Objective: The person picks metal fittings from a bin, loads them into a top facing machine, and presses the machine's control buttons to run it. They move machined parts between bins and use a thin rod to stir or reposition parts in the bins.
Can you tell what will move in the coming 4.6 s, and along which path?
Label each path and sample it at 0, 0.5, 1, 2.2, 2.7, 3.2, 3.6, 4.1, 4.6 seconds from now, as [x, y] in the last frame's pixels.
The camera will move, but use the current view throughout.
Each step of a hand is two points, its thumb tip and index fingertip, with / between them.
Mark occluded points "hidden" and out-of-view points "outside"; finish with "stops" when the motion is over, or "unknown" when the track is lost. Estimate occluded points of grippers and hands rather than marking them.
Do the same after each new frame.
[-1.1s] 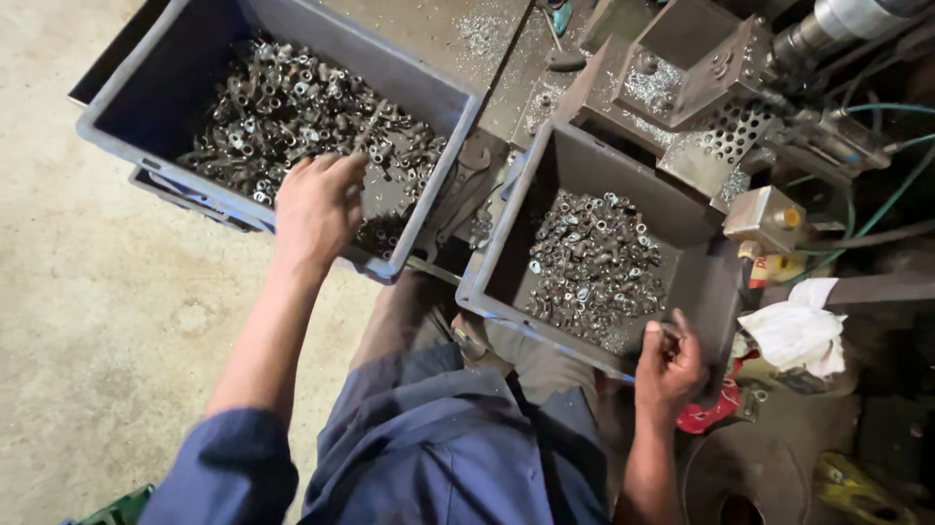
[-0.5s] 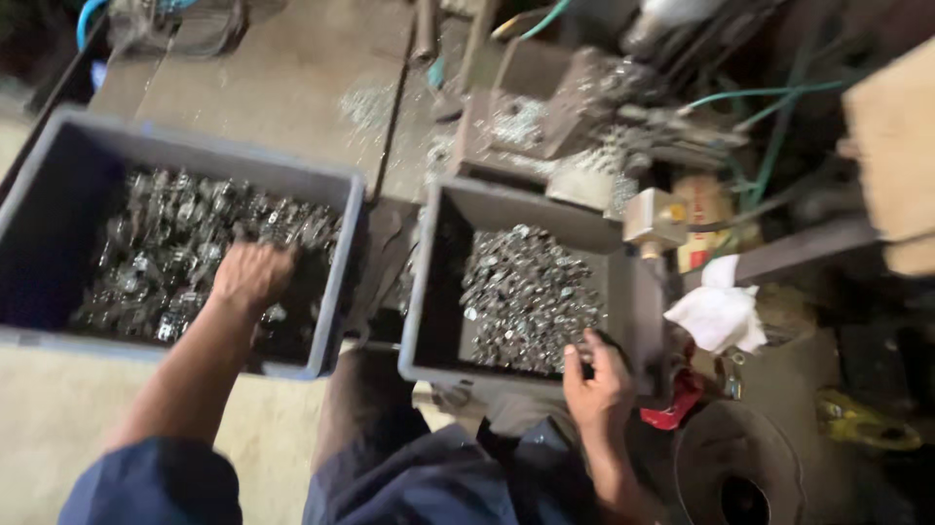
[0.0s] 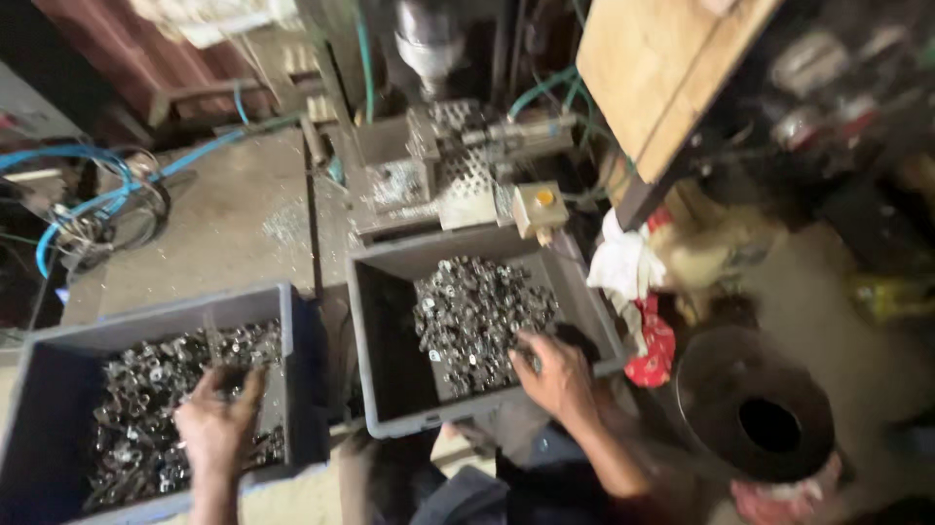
thin metal rod: [213, 344] hidden hidden [428, 342] [424, 342] [422, 336] stops
small metal fitting: [234, 379] [533, 346] [541, 333] [465, 188] [463, 155] stops
left hand: [263, 367]/[260, 360] [519, 350]/[516, 355] [418, 226]/[420, 214] [420, 395]/[418, 359] [418, 406]/[415, 359] [413, 399]/[410, 356] stops
right hand: [513, 351]/[520, 329] [524, 362]/[520, 336] [528, 352]/[526, 327] [489, 188]/[489, 183] [488, 149]/[492, 153] [475, 153]/[477, 155] [481, 154]/[482, 152] stops

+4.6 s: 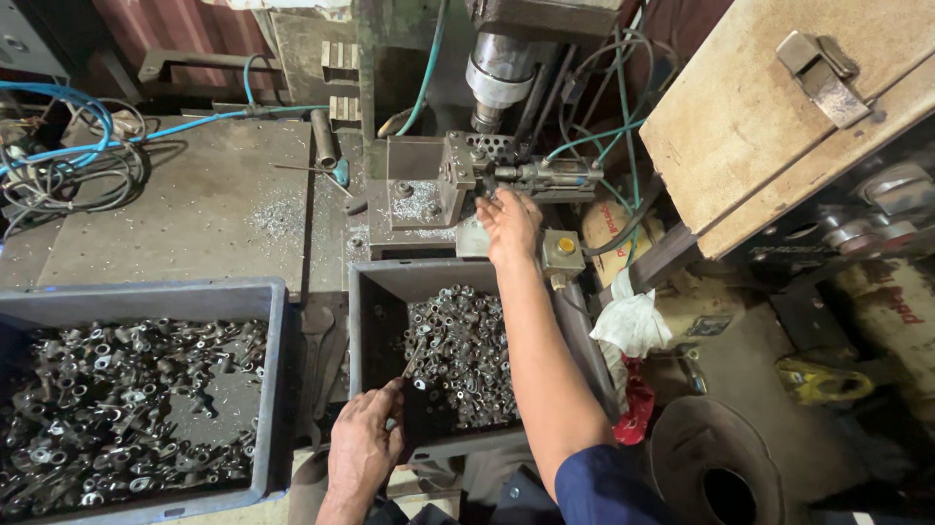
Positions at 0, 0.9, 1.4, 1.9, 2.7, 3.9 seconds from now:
thin metal rod: [412, 360] [410, 360] [409, 360] [410, 356] [194, 342] hidden
left hand: [393, 427]/[399, 382] [392, 424]/[397, 382] [394, 425]/[397, 383] [394, 419]/[398, 373] [176, 381]/[184, 373] [173, 392]/[177, 409]
right hand: [502, 191]/[504, 190] [499, 181]/[499, 184] [487, 190]/[487, 184] [554, 254]/[565, 238] [545, 366]/[554, 348] [546, 367]/[554, 350]

